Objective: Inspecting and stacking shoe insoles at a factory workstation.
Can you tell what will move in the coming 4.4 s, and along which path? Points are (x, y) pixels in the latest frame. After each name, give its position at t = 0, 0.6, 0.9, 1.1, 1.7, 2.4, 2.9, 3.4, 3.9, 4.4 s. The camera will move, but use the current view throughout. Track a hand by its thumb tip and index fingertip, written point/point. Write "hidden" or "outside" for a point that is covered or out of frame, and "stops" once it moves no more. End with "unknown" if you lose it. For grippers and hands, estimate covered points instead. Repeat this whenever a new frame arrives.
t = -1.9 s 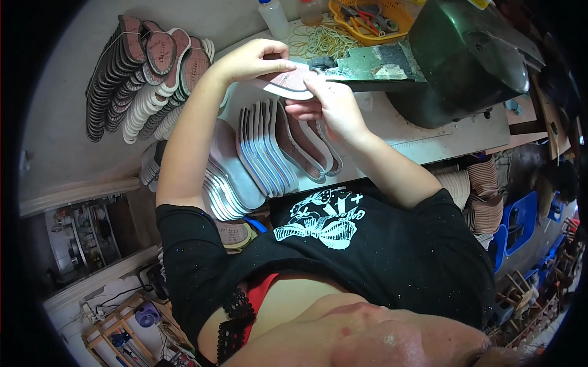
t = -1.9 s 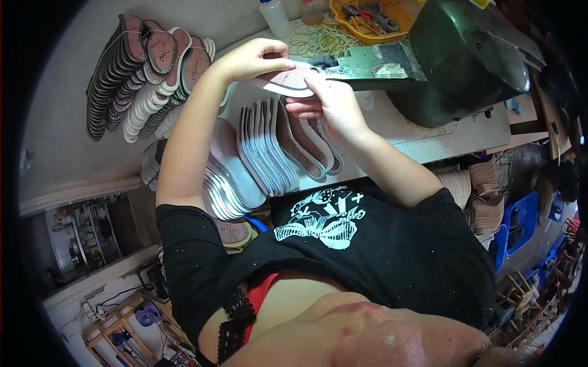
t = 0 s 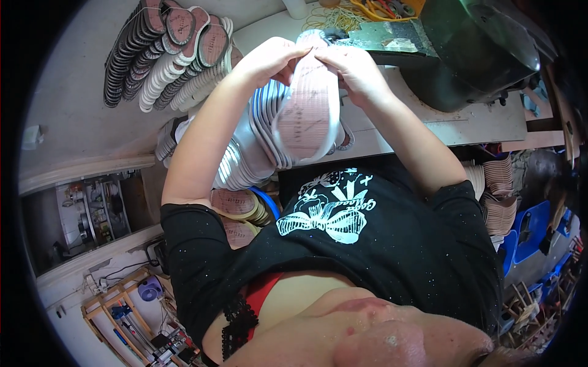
pink insole with silver edging: (310, 96) (315, 71) (314, 64) (315, 62) (307, 55) (284, 59) (278, 68) (299, 89) (316, 95) (316, 83)
left hand: (309, 49)/(302, 65) (306, 32)/(291, 48) (312, 52)/(316, 46) (310, 50)/(312, 47) (308, 52)/(312, 41) (300, 48)/(295, 51) (298, 50)/(283, 56) (304, 56)/(293, 71) (305, 57)/(291, 79) (305, 49)/(291, 71)
right hand: (317, 54)/(312, 59) (323, 69)/(320, 74) (328, 69)/(322, 71) (322, 98)/(318, 98) (314, 66)/(306, 66) (323, 50)/(305, 63) (323, 45)/(306, 59) (323, 45)/(313, 57) (309, 66)/(305, 70) (323, 94)/(319, 106)

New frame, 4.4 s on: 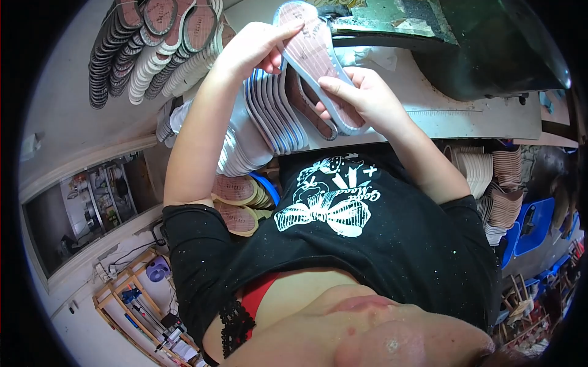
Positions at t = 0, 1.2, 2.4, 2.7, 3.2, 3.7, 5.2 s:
pink insole with silver edging: (317, 66) (268, 79) (245, 77) (242, 70) (208, 86) (280, 30) (266, 78)
left hand: (303, 27)/(288, 52) (245, 55)/(268, 36) (247, 73)/(246, 51) (252, 73)/(247, 49) (256, 68)/(243, 40) (276, 13)/(280, 13) (229, 63)/(270, 55)
right hand: (324, 81)/(320, 92) (306, 71)/(277, 116) (299, 89)/(303, 91) (296, 88)/(300, 90) (314, 82)/(313, 90) (309, 55)/(297, 66) (290, 121)/(297, 106)

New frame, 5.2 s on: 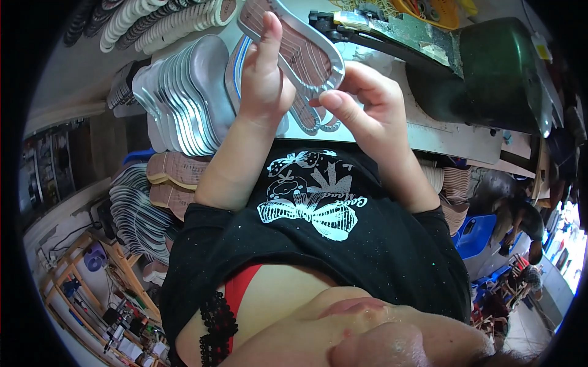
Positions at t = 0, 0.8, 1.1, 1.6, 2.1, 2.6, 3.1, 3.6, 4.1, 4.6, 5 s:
pink insole with silver edging: (294, 48) (294, 73) (216, 92) (191, 115) (194, 124) (181, 134) (192, 139) (271, 119) (297, 119) (302, 128) (299, 139)
left hand: (254, 17)/(298, 26) (275, 49)/(310, 50) (282, 73)/(274, 48) (285, 69)/(288, 46) (298, 64)/(298, 40) (248, 62)/(243, 29) (277, 70)/(270, 37) (294, 59)/(273, 22) (325, 85)/(330, 58) (334, 113)/(327, 82) (298, 127)/(309, 109)
right hand: (316, 101)/(321, 88) (304, 124)/(328, 109) (325, 90)/(343, 73) (347, 56)/(351, 57) (316, 65)/(322, 65) (322, 64)/(323, 38) (320, 59)/(322, 49) (352, 18)/(350, 7) (367, 62)/(354, 37) (380, 70)/(357, 70) (368, 101)/(353, 102)

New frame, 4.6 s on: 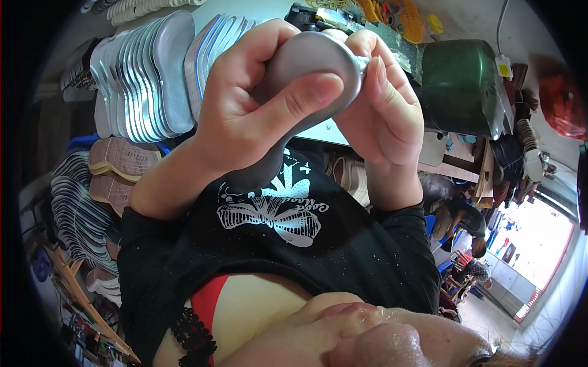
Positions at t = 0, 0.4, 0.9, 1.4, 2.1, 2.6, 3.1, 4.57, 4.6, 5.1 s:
pink insole with silver edging: (289, 101) (287, 110) (317, 75) (350, 9) outside outside (324, 3) (265, 42) (292, 69) (292, 69)
left hand: (328, 89)/(319, 62) (292, 96)/(297, 85) (328, 29)/(340, 29) (279, 12)/(277, 5) (315, 6)/outside (324, 5)/outside (300, 15)/(272, 23) (219, 35)/(216, 4) (225, 49)/(223, 14) (229, 60)/(235, 32)
right hand: (380, 57)/(356, 54) (367, 81)/(349, 81) (333, 68)/(342, 37) (323, 63)/(327, 64) (324, 33)/(298, 40) (341, 35)/(309, 45) (332, 30)/(308, 39) (262, 101)/(259, 115) (259, 109)/(261, 124) (256, 96)/(259, 85)

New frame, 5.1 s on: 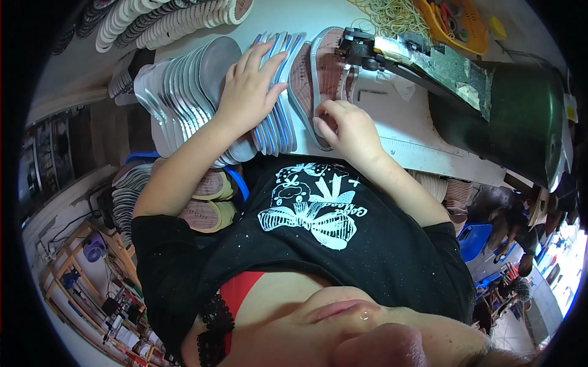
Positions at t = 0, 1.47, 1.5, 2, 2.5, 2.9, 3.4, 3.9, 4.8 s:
pink insole with silver edging: (288, 94) (318, 100) (319, 97) (329, 80) (347, 78) (367, 64) (366, 43) (356, 36) (316, 66)
left hand: (284, 86)/(285, 55) (333, 70)/(339, 54) (336, 74)/(336, 52) (356, 85)/(337, 40) (343, 23)/(338, 18) (368, 15)/(352, 13) outside (367, 30)/(355, 15) (367, 47)/(341, 52)
right hand: (318, 124)/(320, 110) (335, 122)/(323, 100) (336, 119)/(327, 103) (339, 136)/(336, 133) (364, 70)/(361, 88) (391, 77)/(382, 88) (385, 77)/(360, 81) (391, 51)/(360, 58) (396, 53)/(368, 56)

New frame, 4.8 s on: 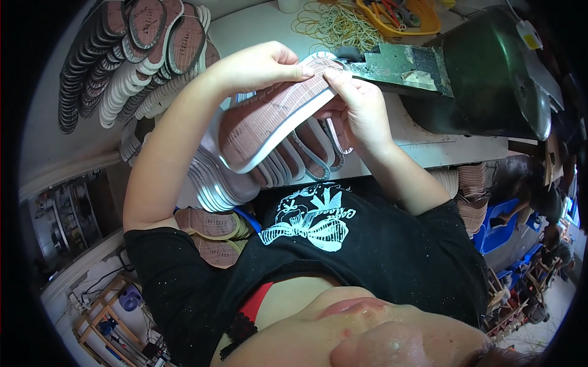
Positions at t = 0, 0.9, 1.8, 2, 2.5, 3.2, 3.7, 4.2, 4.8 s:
pink insole with silver edging: (276, 108) (323, 99) (306, 80) (304, 76) (300, 71) (285, 78) (274, 96) (274, 110) (309, 120)
left hand: (312, 76)/(295, 88) (322, 46)/(287, 68) (308, 64)/(298, 34) (315, 70)/(314, 47) (305, 66)/(296, 56) (300, 65)/(287, 66) (302, 73)/(279, 79) (302, 76)/(282, 84) (320, 78)/(305, 84)
right hand: (335, 73)/(315, 84) (336, 121)/(332, 120) (316, 102)/(306, 103) (318, 98)/(307, 102) (336, 80)/(310, 89) (332, 76)/(313, 89) (338, 68)/(315, 82) (337, 65)/(318, 68) (331, 66)/(323, 63)

